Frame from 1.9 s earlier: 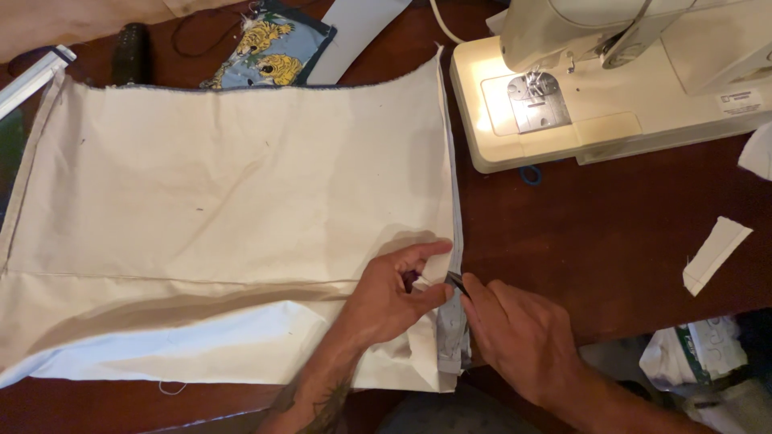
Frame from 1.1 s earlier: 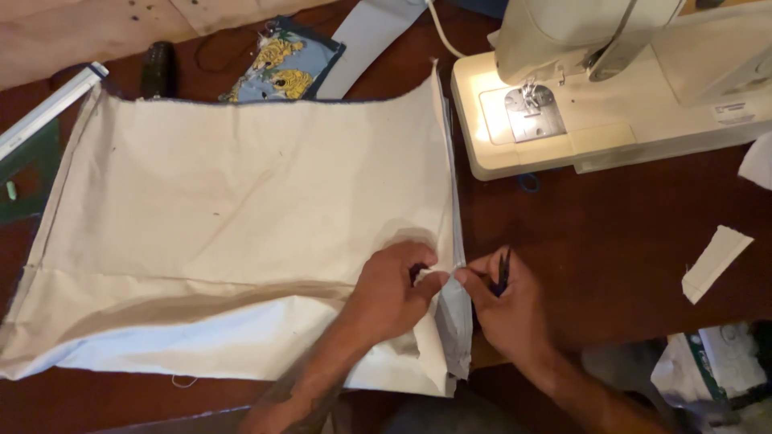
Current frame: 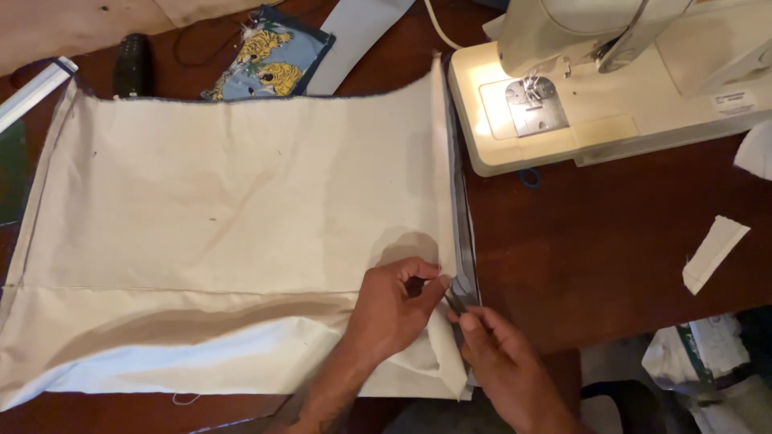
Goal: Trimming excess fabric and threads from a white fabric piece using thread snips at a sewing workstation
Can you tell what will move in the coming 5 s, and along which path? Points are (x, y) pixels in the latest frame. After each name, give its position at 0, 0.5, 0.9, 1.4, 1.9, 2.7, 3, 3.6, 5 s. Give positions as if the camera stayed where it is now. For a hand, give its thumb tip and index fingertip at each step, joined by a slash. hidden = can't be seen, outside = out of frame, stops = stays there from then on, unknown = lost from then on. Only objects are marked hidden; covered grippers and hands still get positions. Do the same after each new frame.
dark blue thread snips: (461, 313) (466, 314) (469, 312) (467, 308) (467, 308) (474, 292) (474, 306) (466, 303) (463, 293)
left hand: (447, 277)/(446, 289) (447, 277)/(443, 286) (447, 277)/(442, 288) (446, 277)/(442, 287) (443, 276)/(440, 285) (443, 276)/(442, 278) (447, 263)/(431, 280) (443, 271)/(424, 287) (441, 271)/(430, 286)
right hand: (468, 320)/(446, 320) (470, 306)/(444, 325) (472, 299)/(457, 326) (468, 297)/(459, 324) (467, 301)/(459, 325) (477, 279)/(465, 302) (477, 291)/(459, 308) (466, 295)/(456, 323) (464, 287)/(456, 315)

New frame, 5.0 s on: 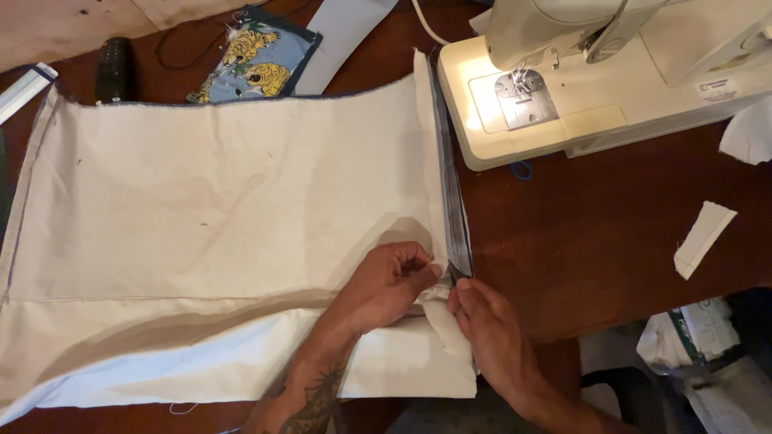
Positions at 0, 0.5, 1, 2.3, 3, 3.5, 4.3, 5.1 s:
dark blue thread snips: (461, 289) (460, 294) (458, 289) (461, 286) (516, 253) (514, 249) (480, 298) (474, 295)
left hand: (438, 269)/(428, 285) (437, 270)/(428, 285) (435, 273)/(423, 286) (437, 267)/(424, 282) (456, 253)/(439, 268) (452, 261)/(471, 231) (449, 257)/(468, 230) (454, 260)/(468, 230)
right hand: (462, 284)/(455, 312) (466, 289)/(455, 312) (459, 290)/(455, 316) (465, 290)/(462, 317) (478, 258)/(506, 271) (478, 260)/(505, 263) (481, 284)/(467, 314) (480, 284)/(457, 304)

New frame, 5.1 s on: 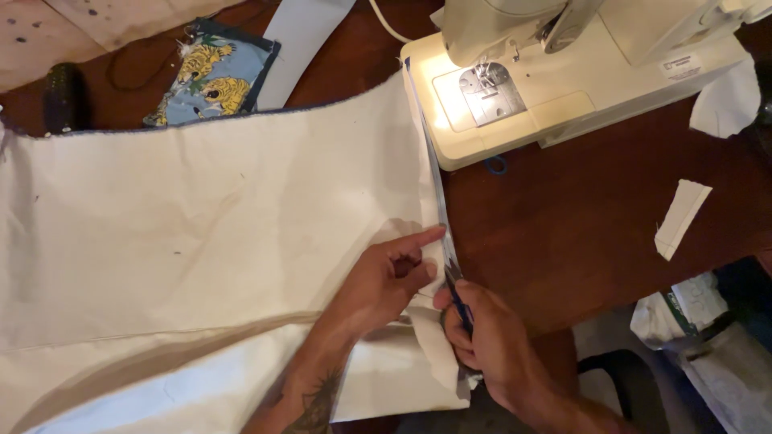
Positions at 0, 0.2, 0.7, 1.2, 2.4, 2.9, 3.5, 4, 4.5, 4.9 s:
right hand: (462, 286)/(441, 309) (463, 276)/(449, 307) (459, 280)/(454, 311) (463, 291)/(448, 300) (463, 281)/(451, 299) (464, 279)/(450, 279) (460, 274)/(448, 292) (458, 274)/(443, 284) (453, 307)/(448, 309) (449, 297)/(446, 292)

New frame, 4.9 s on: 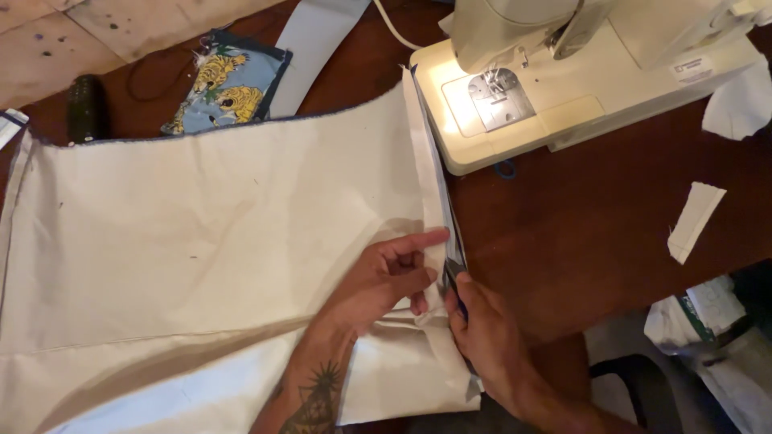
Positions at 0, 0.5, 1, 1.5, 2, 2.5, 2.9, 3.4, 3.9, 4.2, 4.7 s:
dark blue thread snips: (457, 292) (455, 292) (453, 291) (450, 289) (450, 287) (451, 284) (451, 280) stops
left hand: (434, 275)/(449, 237) (433, 275)/(447, 237) (429, 274)/(443, 232) (430, 275)/(445, 232) (428, 274)/(443, 234) (429, 277)/(444, 231) (429, 280)/(444, 227) (429, 278)/(439, 214) stops
right hand: (457, 300)/(454, 296) (460, 278)/(445, 290) (454, 302)/(453, 284) (446, 296)/(449, 287) (443, 296)/(449, 279) (443, 292)/(448, 275) (456, 265)/(446, 287) (460, 267)/(443, 273) (455, 266)/(450, 297) (458, 263)/(442, 275) (458, 265)/(449, 283)

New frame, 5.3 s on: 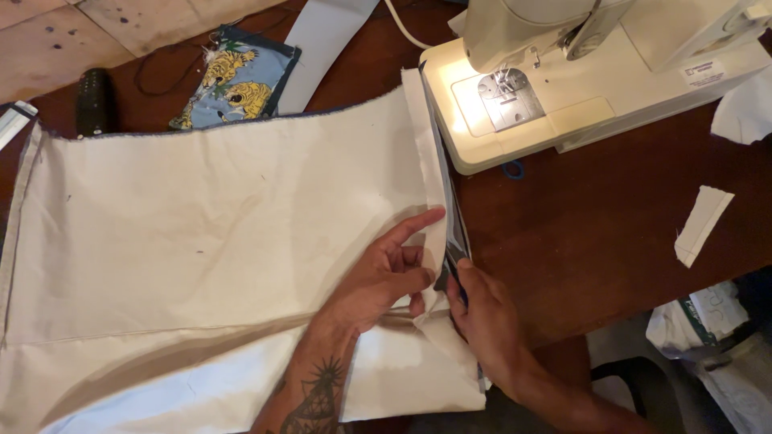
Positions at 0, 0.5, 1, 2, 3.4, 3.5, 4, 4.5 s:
dark blue thread snips: (458, 276) (456, 270) (457, 272) (455, 267) (495, 233) (497, 234) (492, 251) (488, 268)
left hand: (433, 278)/(444, 212) (435, 280)/(444, 213) (434, 278)/(445, 212) (431, 280)/(444, 211) (449, 247)/(439, 247) (451, 252)/(439, 249) (450, 248)/(456, 212) (452, 246)/(461, 210)
right hand: (452, 282)/(456, 275) (461, 257)/(455, 287) (465, 262)/(454, 276) (462, 255)/(458, 282) (470, 234)/(466, 238) (470, 238)/(467, 240) (487, 239)/(491, 239) (480, 277)/(492, 254)

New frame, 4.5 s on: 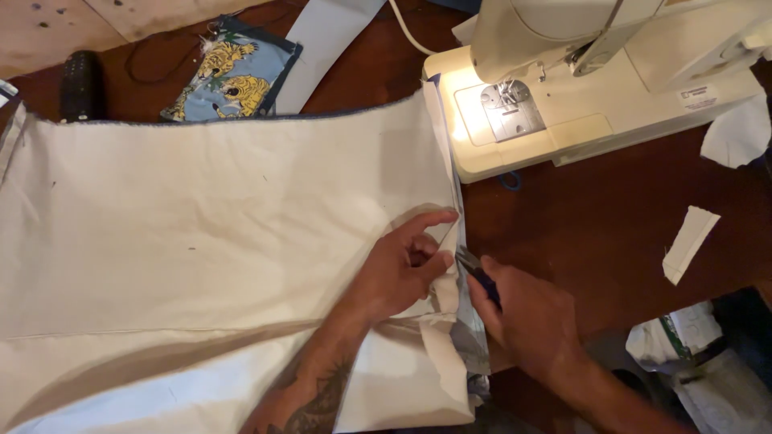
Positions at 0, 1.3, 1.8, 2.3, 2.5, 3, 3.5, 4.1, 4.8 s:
white fabric piece with blue lining: (227, 274) (237, 276) (235, 295) (238, 292) (239, 293) (235, 309) (234, 310) (257, 310) (269, 337)
dark blue thread snips: (481, 277) (537, 264) stops
left hand: (449, 254)/(459, 219) (441, 333)/(440, 275) (417, 430)/(416, 411) (344, 432)/(349, 375) (305, 430)/(261, 369) (318, 405)/(242, 407) (433, 224)/(462, 211) (422, 220)/(423, 200) (390, 216)/(379, 236)
right hand: (473, 286)/(486, 264) (512, 326)/(493, 311) (500, 388)/(482, 376) (481, 385)/(489, 387) (495, 380)/(492, 389) (492, 412)/(490, 409) (468, 345)/(480, 308) (483, 359)/(468, 337) (553, 374)/(526, 370)

